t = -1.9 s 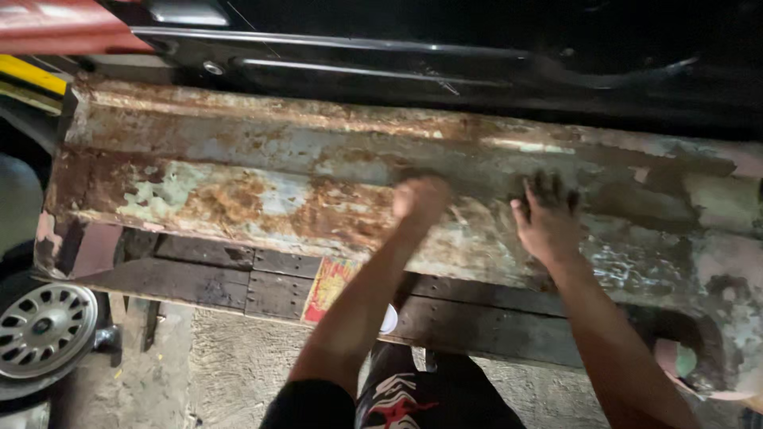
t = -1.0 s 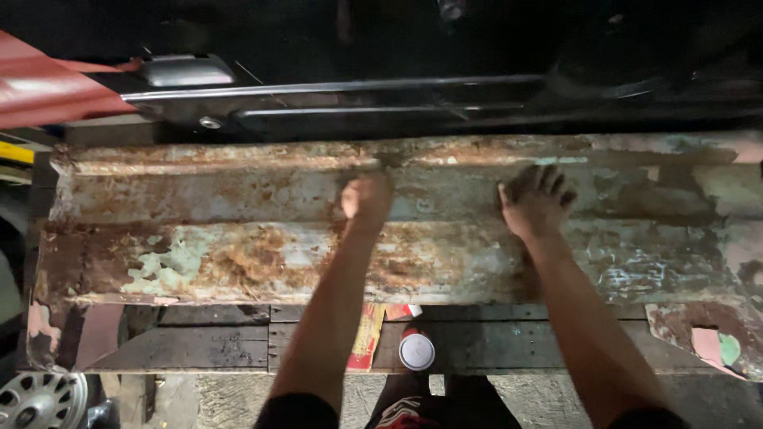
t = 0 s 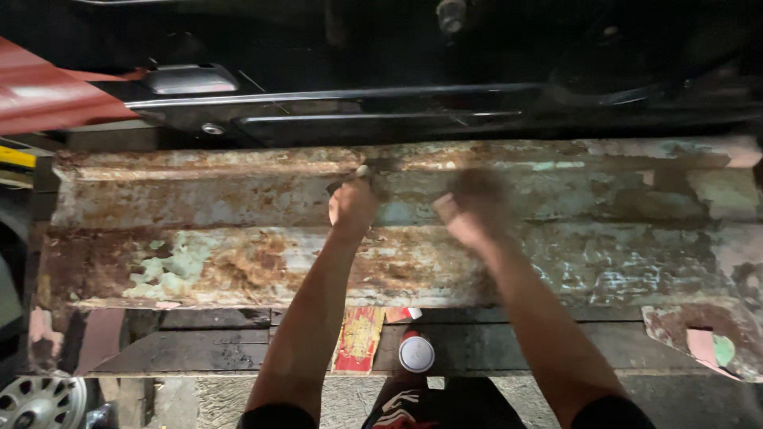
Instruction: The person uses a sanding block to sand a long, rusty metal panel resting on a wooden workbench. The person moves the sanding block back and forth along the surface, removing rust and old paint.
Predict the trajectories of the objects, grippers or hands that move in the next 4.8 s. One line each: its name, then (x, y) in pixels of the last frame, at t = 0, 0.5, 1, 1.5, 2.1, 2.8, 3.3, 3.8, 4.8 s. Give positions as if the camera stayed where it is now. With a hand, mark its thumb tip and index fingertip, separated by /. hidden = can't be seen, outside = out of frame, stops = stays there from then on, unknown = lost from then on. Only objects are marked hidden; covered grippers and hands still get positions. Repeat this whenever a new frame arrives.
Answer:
small sanding block: (353, 176) (345, 176) (436, 198) (490, 179) (454, 206) (440, 234) (425, 239) (404, 211) (394, 195)
left hand: (373, 188)/(363, 191) (360, 187)/(349, 191) (458, 222)/(454, 217) (514, 204)/(503, 203) (469, 222)/(462, 228) (456, 267)/(446, 265) (439, 260)/(437, 255) (420, 243)/(414, 239) (413, 215)/(412, 219)
right hand: (445, 202)/(445, 209) (407, 224)/(401, 213) (537, 201)/(555, 181) (546, 199)/(560, 177) stops

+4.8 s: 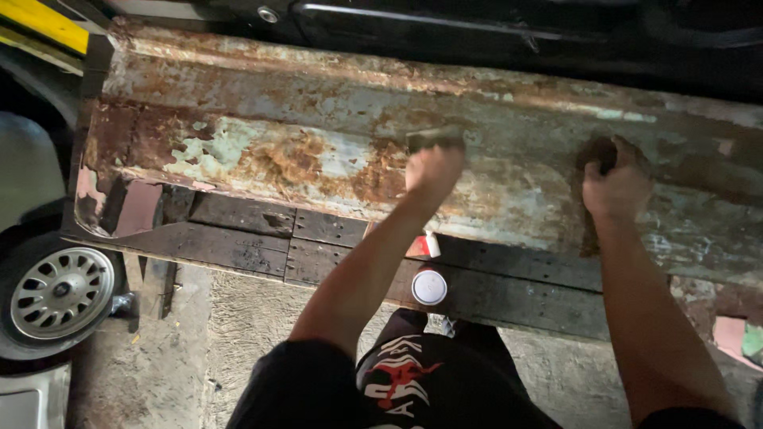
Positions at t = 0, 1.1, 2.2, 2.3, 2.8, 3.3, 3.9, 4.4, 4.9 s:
small sanding block: (435, 139) (457, 194) (448, 138) (453, 167) (472, 171) (469, 176) (417, 126) (383, 142) (346, 146)
left hand: (451, 164)/(448, 168) (463, 212)/(459, 212) (467, 166)/(461, 167) (465, 194)/(460, 191) (481, 207)/(476, 197) (476, 185)/(471, 184) (452, 148)/(444, 149) (409, 161)/(402, 160) (376, 154)/(361, 163)
right hand: (594, 162)/(617, 139) (596, 159)/(618, 133) (593, 159)/(620, 131) (592, 157)/(619, 129) (591, 158)/(617, 131) (593, 159)/(619, 132) (589, 160)/(616, 132) (591, 157)/(610, 138) (456, 177)/(470, 141)

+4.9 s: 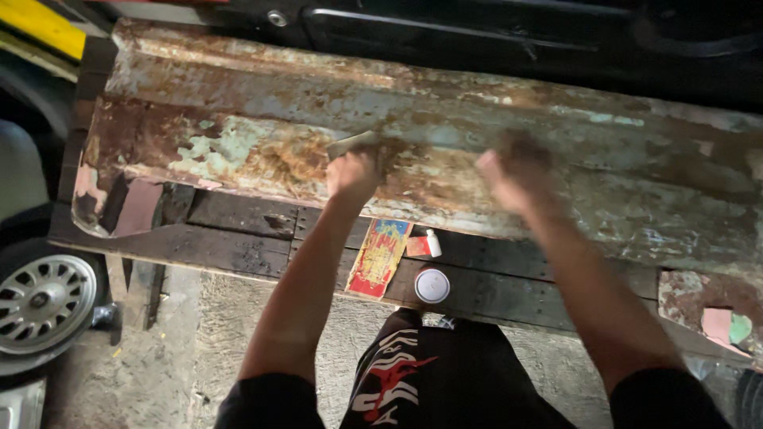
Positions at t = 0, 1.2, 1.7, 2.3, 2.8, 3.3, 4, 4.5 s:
small sanding block: (354, 145) (357, 144) (357, 145) (354, 143) (354, 146) (381, 161) (428, 174) (442, 184)
left hand: (384, 152)/(368, 162) (388, 153)/(374, 165) (384, 149)/(362, 164) (382, 151)/(369, 163) (382, 161)/(373, 158) (411, 176)/(393, 177) (438, 197)/(430, 193) (444, 209)/(443, 196)
right hand: (465, 172)/(477, 138) (461, 213)/(476, 170) (425, 241)/(434, 188) (529, 162)/(545, 156) (589, 160)/(618, 149) stops

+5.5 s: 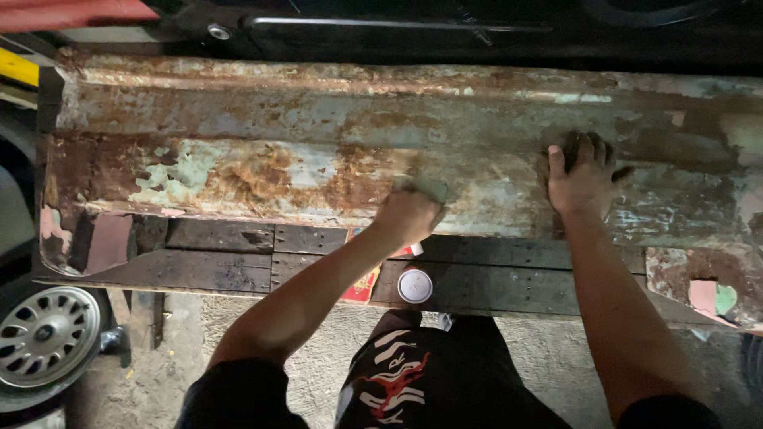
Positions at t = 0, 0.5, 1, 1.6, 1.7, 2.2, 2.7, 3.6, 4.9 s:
small sanding block: (423, 191) (417, 179) (405, 166) (418, 172) (406, 147) (409, 146) (412, 138) (436, 166) (434, 178)
left hand: (446, 211)/(425, 216) (439, 191)/(422, 199) (438, 180)/(424, 173) (444, 176)/(437, 170) (426, 167)/(415, 162) (430, 167)/(423, 159) (434, 159)/(429, 157) (447, 182)/(443, 175) (454, 184)/(448, 164)

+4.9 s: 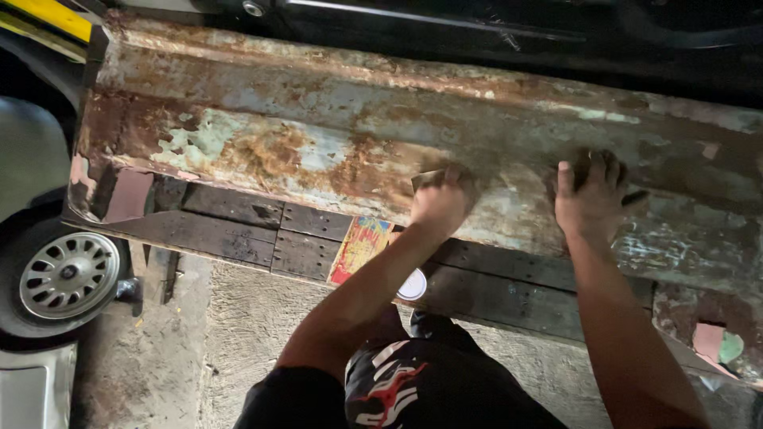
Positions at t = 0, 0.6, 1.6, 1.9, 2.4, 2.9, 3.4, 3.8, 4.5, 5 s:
small sanding block: (439, 180) (417, 136) (406, 128) (465, 165) (458, 168) (450, 158) (406, 140) (450, 168) (410, 143) (419, 152)
left hand: (458, 189)/(455, 168) (434, 162)/(429, 162) (429, 147)/(423, 145) (472, 187)/(466, 181) (473, 186)/(466, 183) (462, 180)/(453, 176) (435, 165)/(430, 160) (457, 189)/(452, 184) (430, 162)/(426, 159) (433, 178)/(429, 169)

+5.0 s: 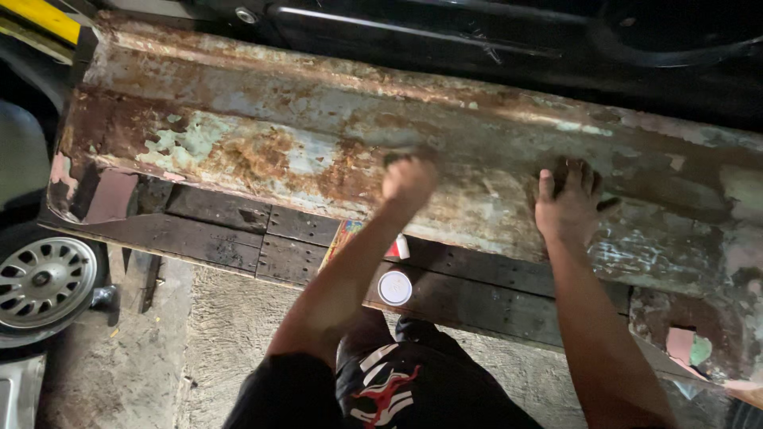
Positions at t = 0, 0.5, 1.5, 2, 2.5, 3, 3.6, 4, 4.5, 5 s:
small sanding block: (409, 156) (407, 152) (273, 119) (454, 184) (424, 185) (465, 194) (477, 196) (450, 181) (433, 187) (442, 184)
left hand: (422, 182)/(419, 173) (430, 171)/(427, 170) (314, 122)/(309, 138) (469, 215)/(468, 203) (433, 210)/(434, 198) (481, 208)/(478, 201) (491, 216)/(483, 213) (455, 193)/(461, 181) (452, 197)/(453, 185) (462, 203)/(458, 193)
right hand: (544, 171)/(572, 159) (548, 171)/(574, 159) (642, 168)/(664, 167) (584, 161)/(619, 145) (550, 168)/(579, 155) stops

